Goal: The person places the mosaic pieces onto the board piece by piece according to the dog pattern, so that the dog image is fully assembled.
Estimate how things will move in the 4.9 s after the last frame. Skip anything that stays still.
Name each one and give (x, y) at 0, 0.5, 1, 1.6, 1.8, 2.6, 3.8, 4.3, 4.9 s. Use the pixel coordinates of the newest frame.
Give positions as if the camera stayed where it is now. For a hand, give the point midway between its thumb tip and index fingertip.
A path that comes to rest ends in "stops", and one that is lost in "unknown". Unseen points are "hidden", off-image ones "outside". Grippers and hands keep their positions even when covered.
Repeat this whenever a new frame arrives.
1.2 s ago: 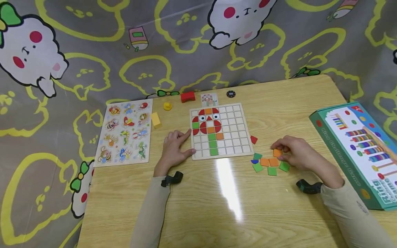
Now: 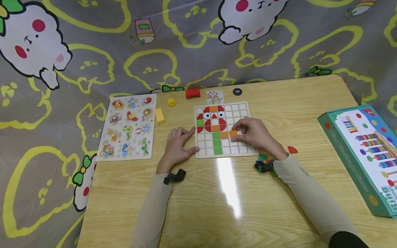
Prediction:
orange square tile: (270, 163) (270, 163) (270, 163) (272, 158) (270, 152) (230, 141) (225, 142) stops
orange square tile: (279, 163) (279, 163) (279, 163) (279, 163) (279, 163) (279, 163) (279, 163) (278, 160) (261, 139)
right hand: (238, 135) (238, 135) (271, 148) (276, 158) (274, 149) (235, 143) (270, 149) (282, 160) (266, 139)

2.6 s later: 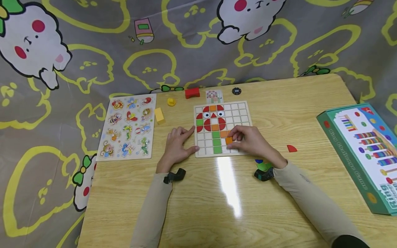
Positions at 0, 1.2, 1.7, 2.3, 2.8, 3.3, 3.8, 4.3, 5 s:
orange square tile: (279, 162) (279, 162) (278, 159) (260, 138) (234, 139) stops
teal quarter-circle tile: (263, 154) (263, 154) (263, 154) (263, 154) (263, 154) (263, 154) (263, 154) (263, 149) (267, 142)
right hand: (235, 142) (269, 148) (281, 159) (265, 138) (240, 142) (239, 142) (268, 150) (266, 150) (269, 142)

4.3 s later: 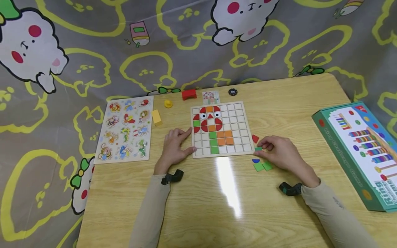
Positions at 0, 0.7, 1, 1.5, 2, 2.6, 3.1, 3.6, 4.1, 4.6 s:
teal quarter-circle tile: (258, 149) (262, 142) (248, 128) (237, 132) stops
green square tile: (267, 165) (267, 165) (267, 165) (267, 165) (267, 165) (267, 165) (269, 161) (264, 142) (240, 139) (238, 139)
right hand: (262, 150) (265, 142) (252, 129) (241, 133) (242, 134) (265, 156) (271, 162) (270, 141) (247, 139) (245, 140)

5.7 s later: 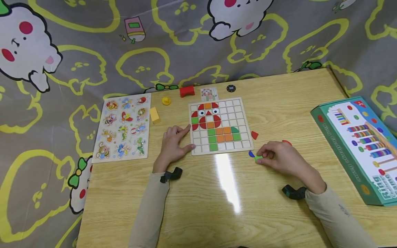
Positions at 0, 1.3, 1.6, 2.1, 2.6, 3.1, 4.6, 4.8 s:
green square tile: (258, 159) (244, 138) (238, 142) stops
red quarter-circle tile: (287, 143) (287, 143) (287, 143) (287, 143) (287, 143) (287, 143) (231, 106) (224, 109)
right hand: (263, 159) (249, 137) (244, 142) (244, 144) (257, 141) (293, 152) (237, 107) (229, 109)

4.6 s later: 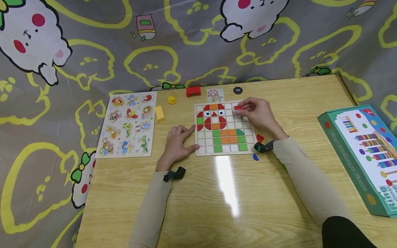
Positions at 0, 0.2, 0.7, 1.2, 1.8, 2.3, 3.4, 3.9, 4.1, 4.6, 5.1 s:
green square tile: (290, 167) (290, 167) (290, 167) (290, 167) (288, 163) (270, 128) (230, 119) stops
red quarter-circle tile: (238, 108) (230, 110) stops
red quarter-circle tile: (260, 138) (260, 138) (260, 138) (260, 138) (260, 138) (260, 138) (260, 138) (260, 138) (260, 138) (262, 135) (250, 121)
right hand: (243, 109) (236, 111) (236, 112) (280, 138) (293, 163) (275, 127) (236, 118) (259, 121) (267, 135) (268, 136) (257, 121)

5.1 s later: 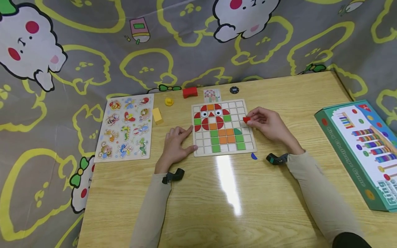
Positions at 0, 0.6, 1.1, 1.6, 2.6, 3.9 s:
red quarter-circle tile: (246, 120) (229, 124) stops
blue semicircle tile: (254, 156) hidden hidden (254, 156) (258, 153) (244, 132)
right hand: (253, 120) (235, 123) (237, 123) (264, 155) (266, 153) (251, 131)

